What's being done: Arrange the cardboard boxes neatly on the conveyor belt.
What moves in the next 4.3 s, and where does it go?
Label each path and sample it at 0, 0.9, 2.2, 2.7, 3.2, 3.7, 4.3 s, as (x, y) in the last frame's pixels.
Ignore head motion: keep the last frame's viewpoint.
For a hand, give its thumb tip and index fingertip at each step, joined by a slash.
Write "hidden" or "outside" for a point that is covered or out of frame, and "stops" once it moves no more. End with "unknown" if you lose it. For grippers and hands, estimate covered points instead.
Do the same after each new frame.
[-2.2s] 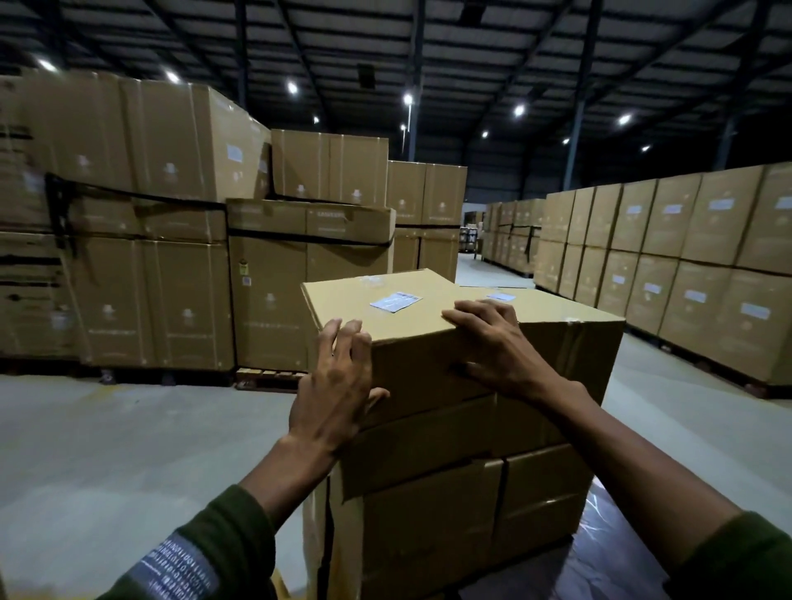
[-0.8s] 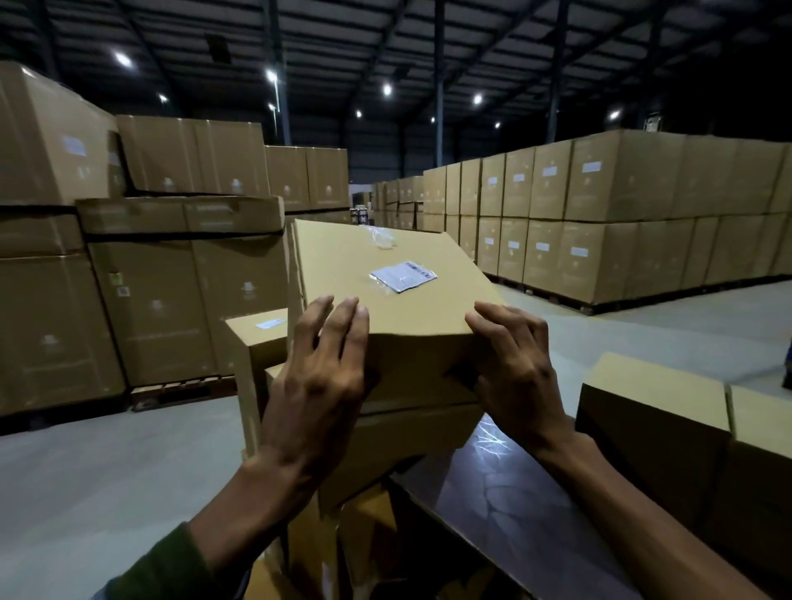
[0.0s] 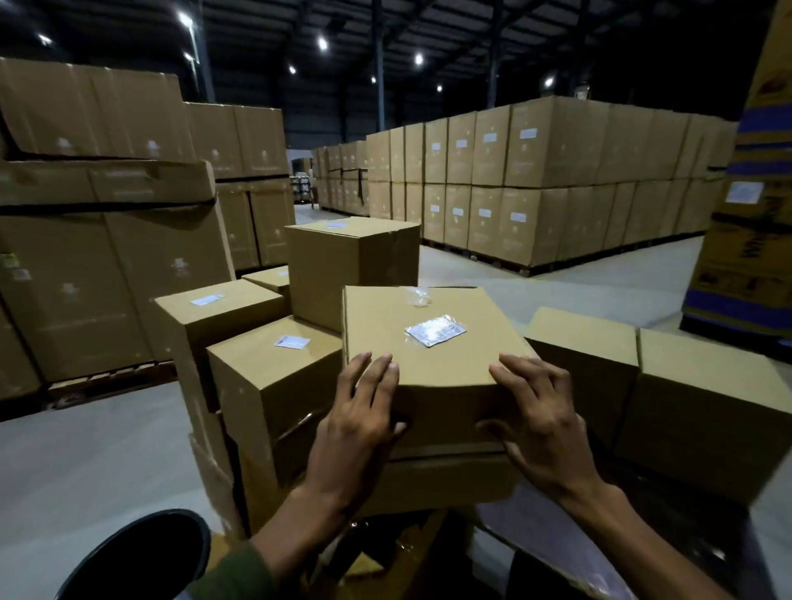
cardboard box with a tape scrap: (433, 384) (491, 398) (489, 388) stops
white barcode label: (436, 330) (499, 375) (494, 377) (496, 377) (497, 373) (498, 373) (510, 352)
left hand: (396, 433)/(392, 364) (464, 435)/(459, 395) (456, 393)/(452, 376) stops
right hand: (484, 423)/(497, 362) (516, 448)/(530, 414) (495, 383)/(488, 369) (496, 385)/(489, 368) (498, 383)/(495, 363) (509, 372)/(498, 360) (510, 355)/(516, 361)

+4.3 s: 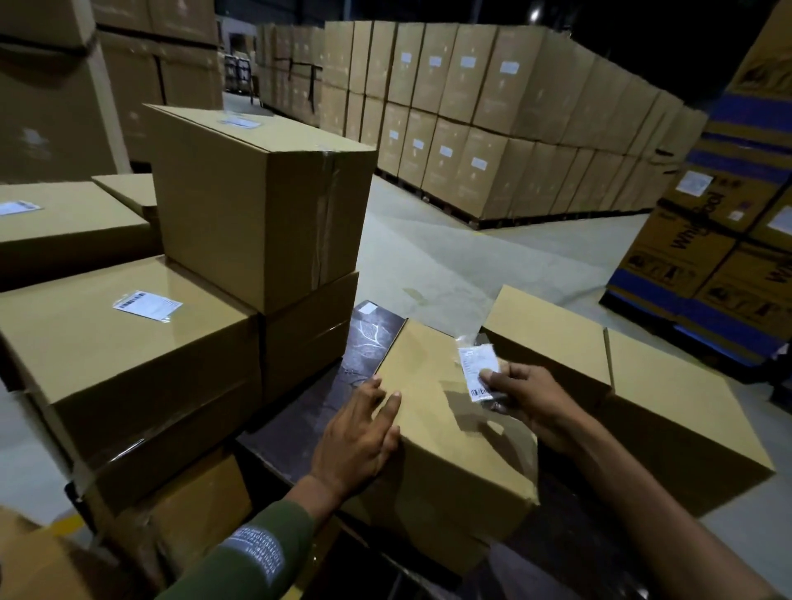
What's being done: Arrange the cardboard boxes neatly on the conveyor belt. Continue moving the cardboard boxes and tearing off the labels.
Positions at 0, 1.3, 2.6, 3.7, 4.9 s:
cardboard box with a tape scrap: (443, 443) (455, 441) (438, 427) stops
white barcode label: (480, 372) (462, 404) (421, 413) outside hidden
left hand: (394, 424)/(392, 396) (381, 436)/(384, 399) (321, 487)/(317, 418) outside outside
right hand: (481, 379)/(487, 387) (463, 401)/(468, 418) (423, 415)/(424, 433) outside outside/(17, 575)

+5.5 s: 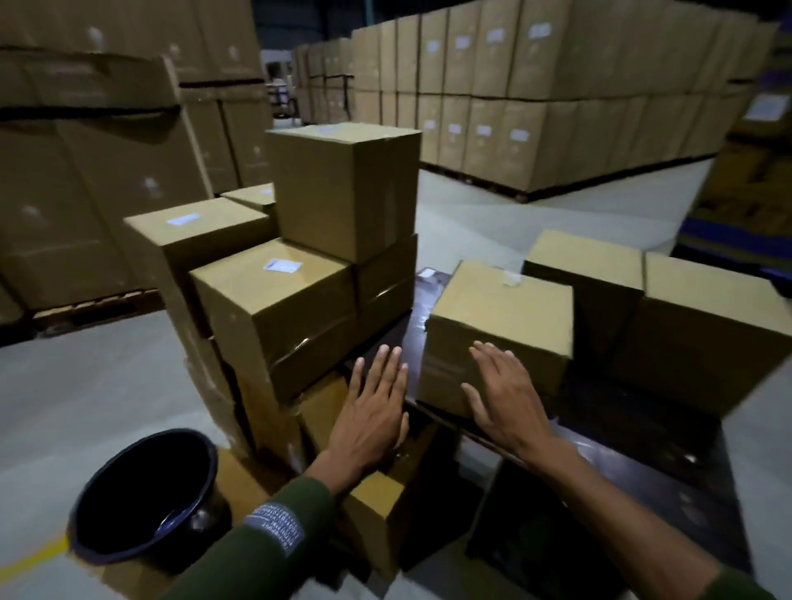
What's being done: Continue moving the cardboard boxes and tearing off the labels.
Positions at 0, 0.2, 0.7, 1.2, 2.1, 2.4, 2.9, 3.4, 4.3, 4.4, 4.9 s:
cardboard box with a tape scrap: (499, 340) (499, 340) (492, 354) (549, 381) (671, 420) (670, 414) (665, 414) (665, 413) (678, 400) stops
left hand: (403, 413)/(397, 369) (431, 392)/(434, 343) (444, 357)/(451, 307) (507, 378)/(512, 330) (658, 414)/(665, 369) (662, 406)/(671, 362) (664, 405)/(673, 360) (668, 403)/(674, 361) (496, 331)/(475, 295) (457, 320)/(436, 289) (363, 205)/(344, 155)
right hand: (467, 387)/(474, 352) (512, 368)/(524, 337) (516, 357)/(534, 321) (591, 386)/(611, 348) (788, 448)/outside (789, 439)/outside (789, 434)/outside (788, 435)/outside (574, 319)/(573, 300) (529, 307)/(528, 289) (411, 212)/(413, 166)

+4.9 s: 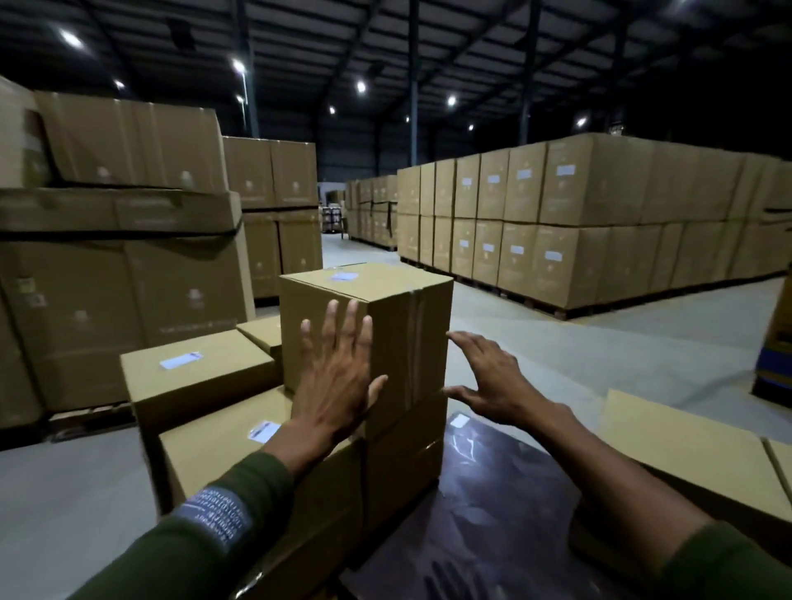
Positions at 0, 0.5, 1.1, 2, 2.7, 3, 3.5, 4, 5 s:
cardboard box with a taped seam: (369, 340) (373, 333) (385, 327) (479, 314) (513, 563) outside outside outside outside
white barcode label: (343, 276) (343, 276) (357, 274) (457, 236) (490, 447) (506, 513) (514, 505) stops
left hand: (381, 381)/(362, 319) (394, 334)/(380, 286) (405, 326)/(384, 288) (451, 329)/(448, 279) (459, 582)/(463, 503) outside/(474, 560) outside/(460, 537) (464, 576)/(467, 537) (466, 576)/(466, 534)
right hand: (445, 390)/(449, 331) (433, 339)/(423, 270) (430, 322)/(423, 276) (551, 347)/(574, 275) outside/(612, 570) outside outside (524, 503)/(527, 479) (522, 526)/(519, 481)

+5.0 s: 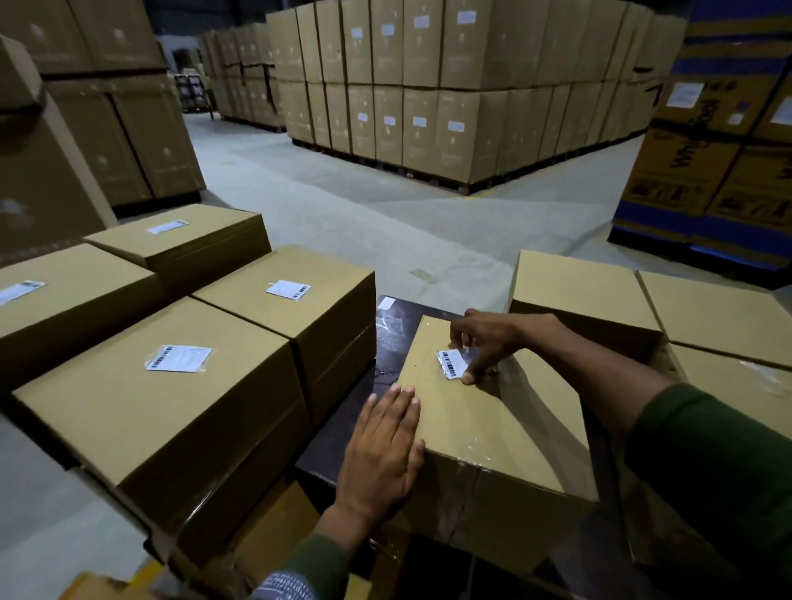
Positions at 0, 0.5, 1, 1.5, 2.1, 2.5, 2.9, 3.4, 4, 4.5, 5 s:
cardboard box with a taped seam: (489, 443) (487, 442) (488, 441) (484, 437) (485, 438) (482, 438) (481, 437) (471, 425) stops
white barcode label: (455, 362) (462, 363) (488, 319) (445, 359) (446, 352) (481, 344) (470, 365) (432, 359) (77, 468) outside outside
left hand: (421, 435)/(416, 400) (421, 437)/(416, 399) (421, 433)/(415, 399) (418, 434)/(412, 400) (417, 438)/(412, 401) (415, 437)/(411, 405) (415, 439)/(409, 409) (394, 452)/(371, 407) (6, 595)/outside outside outside
right hand: (463, 381)/(456, 344) (466, 374)/(465, 344) (486, 321)/(491, 330) (447, 353)/(455, 366) (448, 345)/(454, 355) (483, 340)/(485, 349) (472, 362)/(482, 373) (435, 356)/(439, 364) (96, 453)/(94, 455) outside outside

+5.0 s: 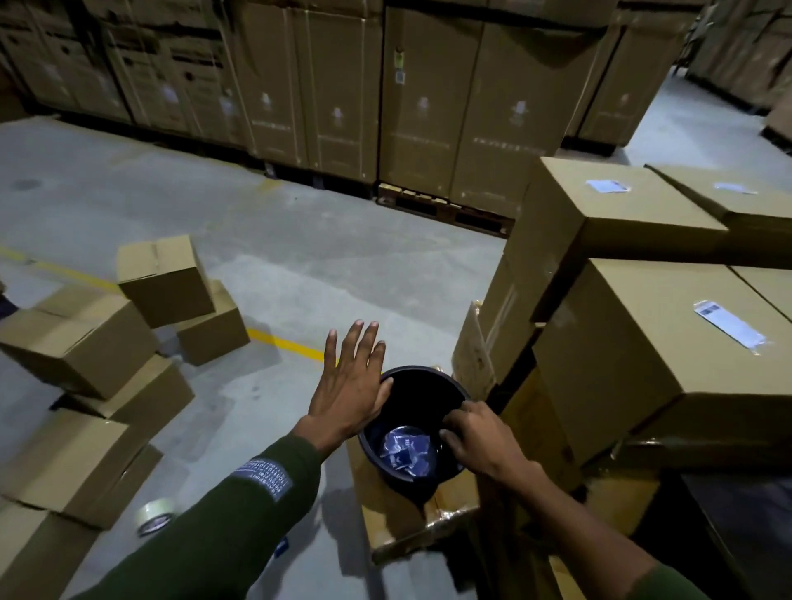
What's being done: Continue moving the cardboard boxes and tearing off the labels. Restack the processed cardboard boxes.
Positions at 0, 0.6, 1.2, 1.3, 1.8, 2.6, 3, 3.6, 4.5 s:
left hand: (388, 377)/(375, 346) (453, 394)/(447, 352) outside outside outside outside outside unknown
right hand: (443, 430)/(448, 429) (503, 414)/(512, 380) outside outside outside outside outside unknown

